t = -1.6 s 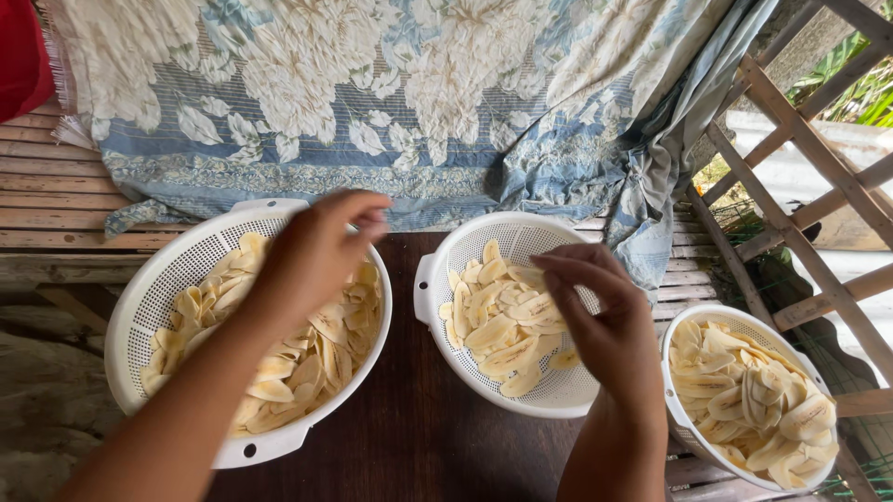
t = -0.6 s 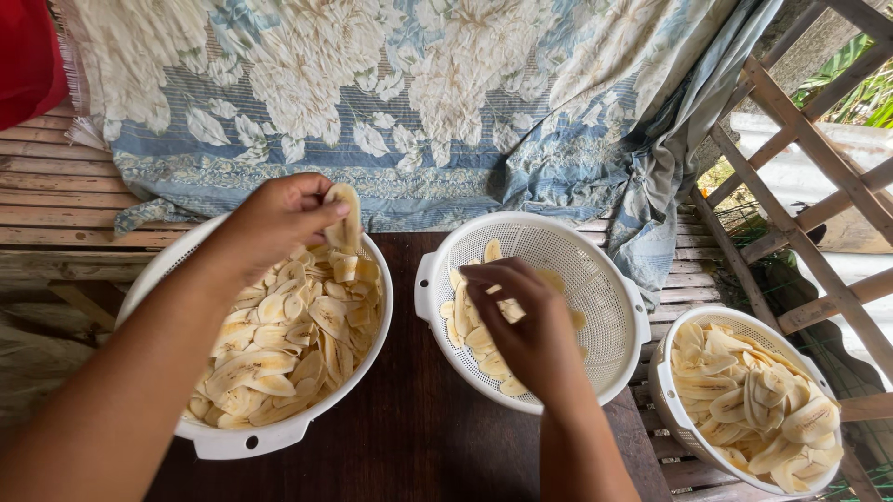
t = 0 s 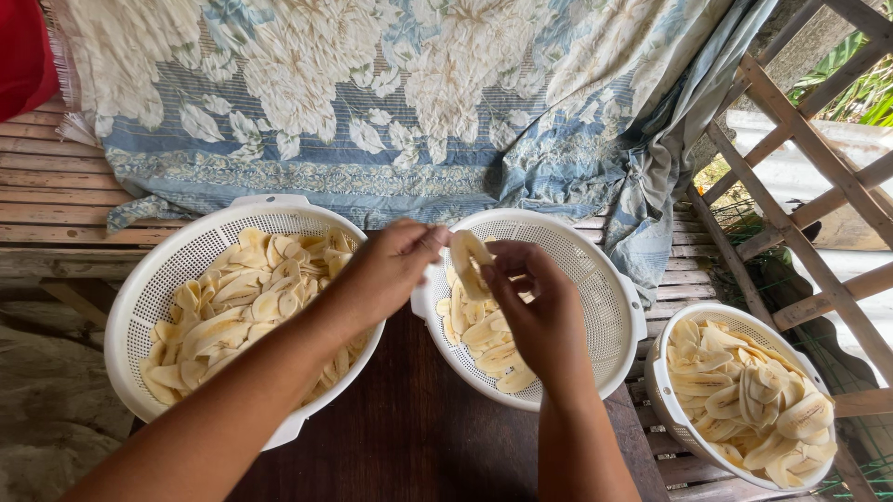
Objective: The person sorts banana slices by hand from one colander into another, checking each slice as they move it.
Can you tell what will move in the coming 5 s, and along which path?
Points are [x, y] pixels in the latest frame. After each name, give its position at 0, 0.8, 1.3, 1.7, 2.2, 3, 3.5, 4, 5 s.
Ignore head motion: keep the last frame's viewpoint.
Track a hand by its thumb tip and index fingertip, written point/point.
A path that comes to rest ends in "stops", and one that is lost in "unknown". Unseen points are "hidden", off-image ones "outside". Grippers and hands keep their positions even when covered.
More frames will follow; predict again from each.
long banana slice: [470, 262] [520, 345] hidden hidden hidden hidden hidden hidden hidden
oval banana slice: hidden hidden [390, 265] [448, 280] [541, 275] hidden hidden hidden hidden
long pale banana slice: hidden hidden hidden hidden hidden hidden hidden [325, 259] [455, 283]
left hand: [442, 231]/[449, 255] [355, 277]/[339, 266] [372, 260]/[383, 264] [386, 258]/[400, 252] [310, 248]/[304, 252] [265, 204]/[276, 174] [326, 248]/[344, 250] [326, 280]/[330, 254] [442, 280]/[452, 272]
right hand: [486, 271]/[486, 254] [558, 256]/[557, 242] [449, 289]/[440, 257] [489, 276]/[479, 261] [575, 247]/[569, 233] [565, 252]/[557, 240] [550, 258]/[540, 244] [532, 263]/[524, 248] [509, 273]/[501, 247]

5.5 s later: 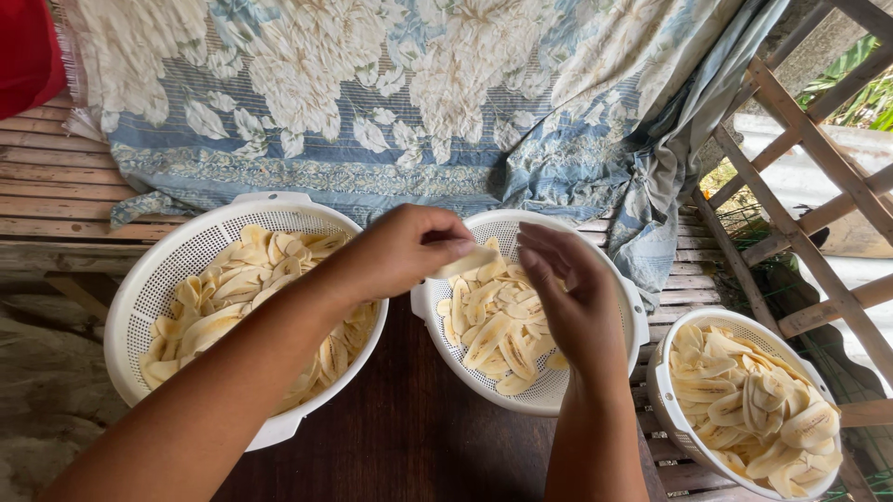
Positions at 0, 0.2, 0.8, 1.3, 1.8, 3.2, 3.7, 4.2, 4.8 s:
small stack of banana slices: hidden hidden hidden [284, 207] [462, 287] [442, 267] [429, 260] [433, 260] [455, 262]
left hand: [469, 250]/[474, 250] [485, 257]/[490, 254] [324, 270]/[322, 245] [275, 195]/[288, 189] [436, 271]/[461, 264] [425, 272]/[438, 256] [430, 274]/[443, 258] [407, 272]/[426, 238] [457, 292]/[462, 258]
right hand: [524, 256]/[524, 228] [508, 270]/[502, 251] [571, 243]/[567, 226] [527, 260]/[522, 239] [481, 269]/[482, 237] [485, 272]/[472, 252] [456, 292]/[453, 261] [591, 250]/[598, 224] [471, 279]/[470, 257]

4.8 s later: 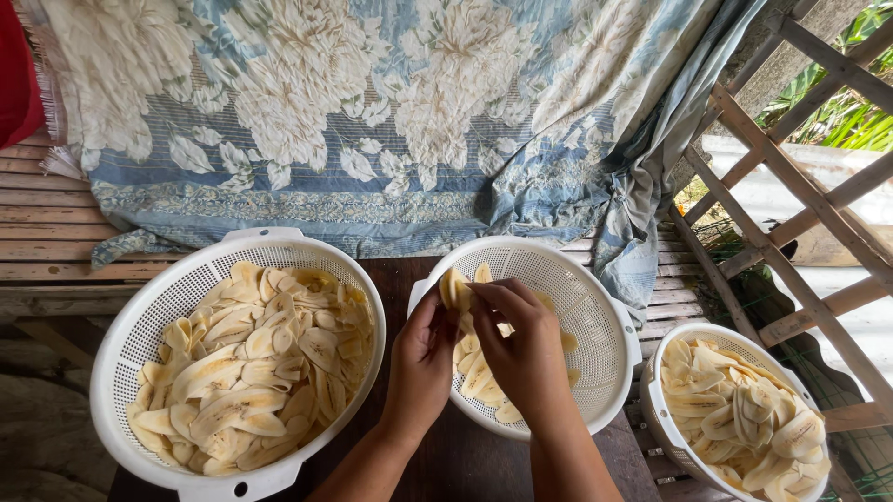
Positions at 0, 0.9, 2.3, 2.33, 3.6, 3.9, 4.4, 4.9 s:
small stack of banana slices: [455, 291] [463, 296] [466, 299] [463, 297] [426, 295] [407, 292] [479, 312] hidden
left hand: [458, 321]/[460, 286] [468, 329]/[467, 301] [454, 320]/[459, 302] [448, 315]/[455, 299] [402, 290]/[419, 287] [381, 284]/[393, 276] [473, 318]/[474, 298] [306, 301]/[337, 282]
right hand: [473, 308]/[470, 286] [456, 312]/[470, 279] [481, 313]/[477, 276] [485, 310]/[481, 274] [487, 303]/[479, 276] [561, 282]/[562, 255] [499, 317]/[486, 291] [566, 289]/[556, 270]

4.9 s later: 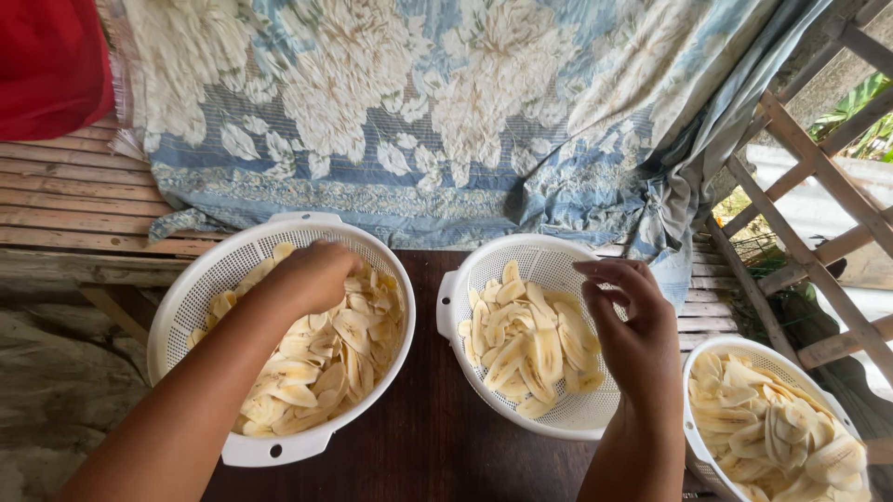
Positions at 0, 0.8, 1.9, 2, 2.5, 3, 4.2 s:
large bunch of banana slices: hidden hidden [351, 257] [339, 234] [386, 235] [464, 288] [472, 301]
left hand: [336, 279]/[365, 265] [335, 280]/[358, 278] [341, 262]/[353, 250] [328, 240]/[334, 232] [375, 219]/[387, 189] [452, 289]/[468, 260] [480, 311]/[478, 286]
right hand: [586, 283]/[578, 264] [579, 282]/[571, 267] [540, 291]/[533, 276] [535, 294]/[527, 275] [479, 301]/[482, 264] [519, 289]/[513, 264] [630, 263]/[634, 245]

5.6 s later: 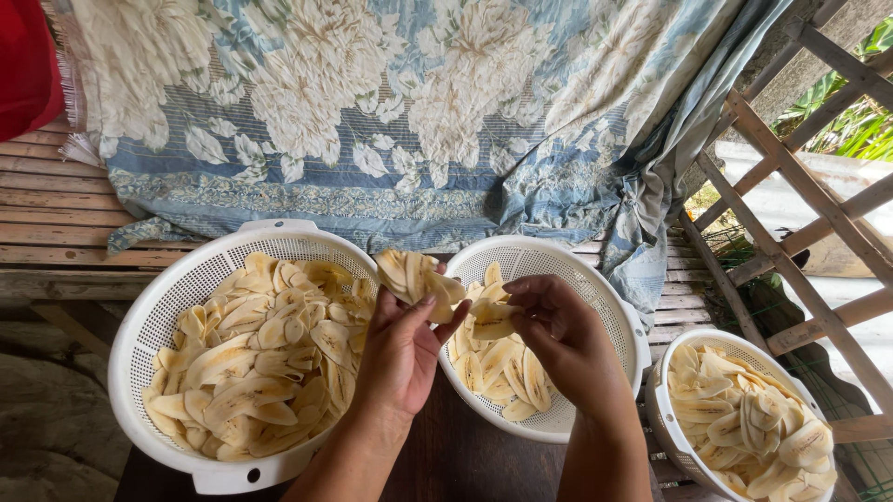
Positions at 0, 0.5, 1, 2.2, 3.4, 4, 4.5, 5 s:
large bunch of banana slices: [419, 283] [454, 297] [417, 286] [484, 298] [461, 322] [469, 324] [462, 315] [442, 288]
left hand: [430, 296]/[421, 264] [482, 328]/[459, 276] [435, 298]/[423, 272] [488, 338]/[477, 278] [449, 301]/[462, 298] [460, 308]/[474, 299] [452, 313]/[460, 285] [444, 310]/[443, 273]
right hand: [512, 319]/[509, 291] [516, 336]/[509, 304] [554, 321]/[544, 295] [498, 306]/[498, 276] [585, 282]/[591, 262] [518, 296]/[509, 282] [574, 269]/[572, 253] [456, 333]/[456, 304]

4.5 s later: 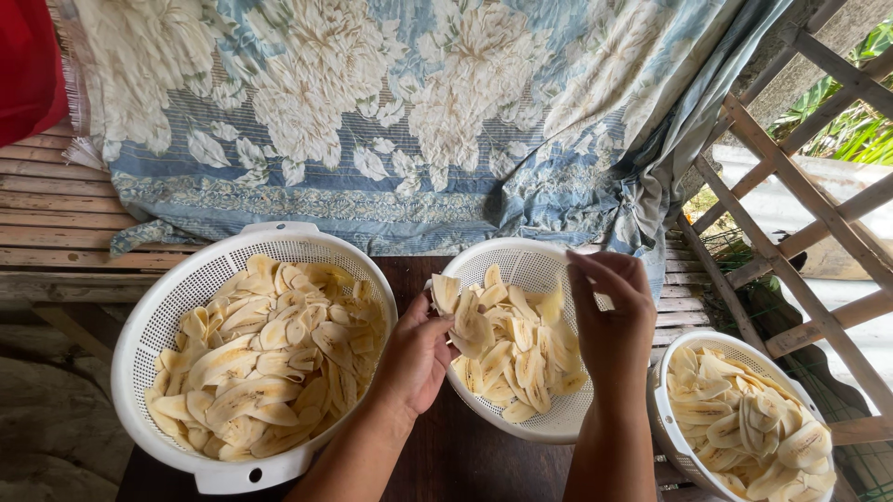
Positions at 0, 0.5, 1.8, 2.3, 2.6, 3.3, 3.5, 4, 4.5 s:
large bunch of banana slices: [460, 315] [440, 288] [448, 283] [460, 315] [465, 332] [465, 316] [460, 309] [463, 297] [459, 298]
left hand: [451, 313]/[459, 285] [442, 310]/[442, 274] [446, 310]/[439, 270] [443, 312]/[451, 279] [455, 318]/[472, 299] [449, 329]/[453, 278] [446, 323]/[439, 273] stops
right hand: [571, 268]/[570, 252] [455, 333]/[454, 304] [466, 325]/[467, 296] [565, 286]/[554, 269] [473, 327]/[460, 302] [553, 284]/[548, 265] [488, 343]/[480, 312] [469, 337]/[466, 315] [477, 328]/[471, 309]

